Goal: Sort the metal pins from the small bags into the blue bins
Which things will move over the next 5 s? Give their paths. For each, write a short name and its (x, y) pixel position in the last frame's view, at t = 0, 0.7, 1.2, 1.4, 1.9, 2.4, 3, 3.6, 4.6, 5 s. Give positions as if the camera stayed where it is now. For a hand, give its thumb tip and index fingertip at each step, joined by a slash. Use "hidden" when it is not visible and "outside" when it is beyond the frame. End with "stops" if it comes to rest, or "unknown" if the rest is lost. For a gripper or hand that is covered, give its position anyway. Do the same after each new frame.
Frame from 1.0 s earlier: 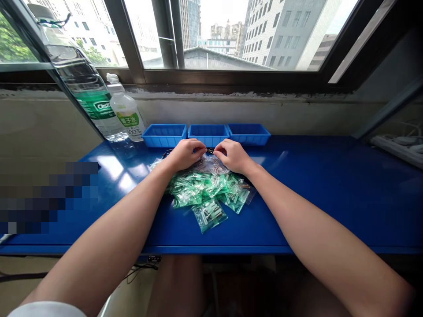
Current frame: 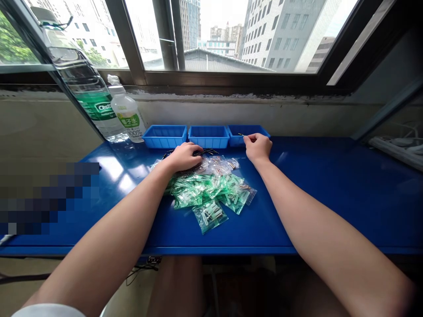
thin dark metal pin: hidden hidden hidden hidden hidden (204, 146) (211, 151) (240, 135) hidden hidden
left hand: (201, 158)/(203, 152) (185, 149)/(191, 143) (188, 154)/(195, 149) (189, 154)/(195, 153) (192, 154)/(194, 156) (202, 148)/(203, 148) (207, 154)/(210, 150) (198, 154)/(199, 153) (193, 155)/(200, 151) (198, 149)/(205, 148)
right hand: (245, 136)/(245, 139) (232, 140)/(234, 146) (226, 146)/(228, 152) (225, 148)/(228, 153) (225, 149)/(227, 154) (221, 148)/(219, 146) (216, 152)/(213, 155) (244, 137)/(243, 140) (242, 137)/(242, 141) (219, 148)/(218, 151)

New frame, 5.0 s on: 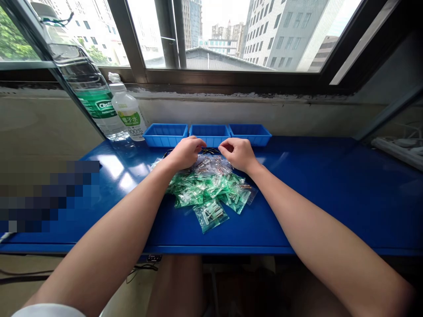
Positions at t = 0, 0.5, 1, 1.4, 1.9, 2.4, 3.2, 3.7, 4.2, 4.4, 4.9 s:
thin dark metal pin: (206, 149) (212, 152) (211, 149) (211, 150) (239, 131) (240, 134) hidden hidden hidden hidden hidden
left hand: (199, 148)/(206, 147) (207, 151)/(214, 152) (211, 151)/(211, 150) (217, 152)/(212, 150) (204, 151)/(202, 148) (200, 155)/(201, 156) (199, 153)/(202, 155) (198, 156)/(202, 155) (196, 157)/(202, 156) (204, 151)/(205, 152) (212, 153)/(212, 154)
right hand: (220, 147)/(219, 151) (214, 153)/(213, 157) (216, 154)/(213, 153) (211, 154)/(210, 158) (238, 137)/(236, 139) (242, 137)/(240, 141) (229, 143)/(227, 145) (225, 151)/(222, 149) (224, 151)/(222, 150) (224, 150)/(222, 149) (213, 153)/(211, 154)

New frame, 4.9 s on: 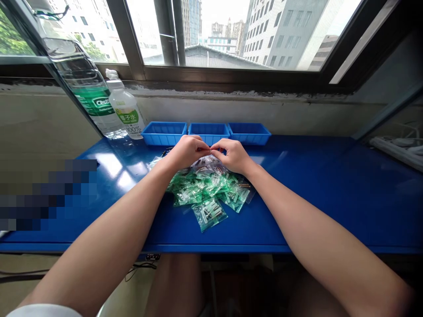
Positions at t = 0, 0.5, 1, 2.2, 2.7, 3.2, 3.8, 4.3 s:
thin dark metal pin: (210, 150) (208, 147) (242, 132) hidden hidden hidden hidden hidden
thin dark metal pin: hidden hidden hidden hidden hidden (210, 148) (211, 149) (227, 136)
left hand: (211, 152)/(211, 152) (209, 152)/(209, 144) (192, 149)/(191, 146) (199, 150)/(199, 148) (198, 153)/(198, 155) (205, 147)/(210, 143) (212, 149)/(210, 148) (207, 144)/(205, 140)
right hand: (212, 152)/(210, 153) (216, 149)/(214, 152) (247, 133)/(245, 137) (227, 145)/(226, 147) (220, 153)/(218, 153) (213, 150)/(212, 149) (210, 154)/(208, 152) (228, 140)/(227, 142)

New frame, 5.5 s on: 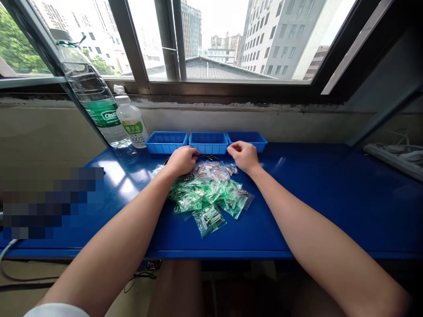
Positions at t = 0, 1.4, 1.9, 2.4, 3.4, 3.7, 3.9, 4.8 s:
thin dark metal pin: hidden (210, 156) (236, 139) hidden hidden hidden hidden hidden
left hand: (195, 157)/(199, 155) (206, 156)/(207, 158) (188, 153)/(191, 150) (178, 158)/(183, 155) (189, 161)/(190, 161) (199, 159)/(199, 160) (207, 161)/(207, 161) (209, 166)/(208, 167)
right hand: (228, 148)/(228, 150) (215, 160)/(212, 162) (240, 143)/(237, 146) (251, 141)/(249, 145) (224, 154)/(224, 159) (218, 165)/(214, 162) (217, 167)/(213, 160) (219, 167)/(217, 162)

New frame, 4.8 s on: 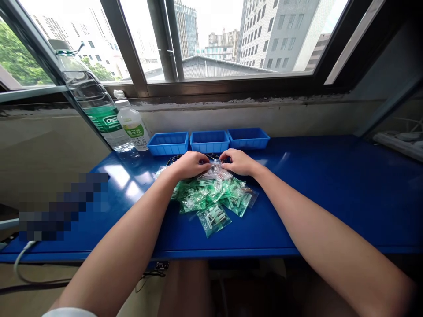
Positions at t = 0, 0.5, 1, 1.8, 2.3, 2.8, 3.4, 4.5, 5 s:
small clear bag of pins: (217, 165) (220, 164) (224, 155) (197, 133) hidden hidden hidden hidden hidden
small clear bag of pins: hidden hidden hidden hidden hidden (214, 169) (215, 168) (215, 156) (202, 123)
left hand: (211, 165)/(211, 166) (212, 165)/(211, 166) (211, 161)/(214, 156) (203, 150)/(197, 132) (201, 154)/(198, 139) (200, 156)/(201, 142) (198, 156)/(197, 139) (207, 158)/(211, 155) (205, 149)/(204, 128)
right hand: (222, 165)/(219, 161) (223, 161)/(222, 158) (224, 150)/(226, 148) (223, 149)/(224, 151) (221, 156)/(221, 157) (215, 169)/(210, 167) (214, 165)/(211, 167) (220, 153)/(218, 152) (220, 151)/(220, 150)

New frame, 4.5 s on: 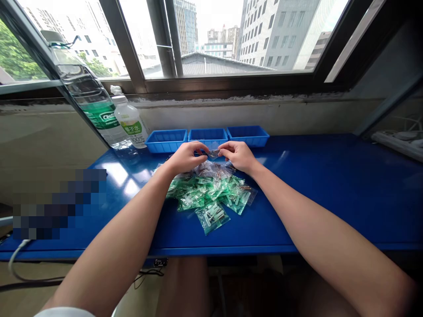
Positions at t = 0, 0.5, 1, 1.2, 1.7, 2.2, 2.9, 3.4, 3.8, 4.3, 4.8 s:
small clear bag of pins: (214, 153) (201, 120) hidden hidden hidden hidden hidden hidden hidden hidden hidden
small clear bag of pins: hidden hidden hidden hidden (207, 166) (206, 166) (205, 161) (208, 141) (195, 123) hidden hidden
left hand: (205, 156)/(210, 153) (204, 146)/(203, 125) (199, 147)/(197, 126) (198, 148)/(199, 128) (200, 153)/(205, 148) (199, 162)/(203, 160) (207, 152)/(206, 150) (207, 151)/(211, 143) (202, 147)/(196, 121) (195, 153)/(198, 147) (199, 160)/(198, 154)
right hand: (219, 151)/(217, 150) (219, 148)/(219, 147) (218, 153)/(217, 154) (219, 153)/(217, 155) (213, 165)/(211, 161) (213, 169)/(211, 166) (213, 164)/(206, 160) (216, 156)/(212, 142) (215, 158)/(213, 142) (215, 160)/(212, 149) (215, 160)/(212, 153)

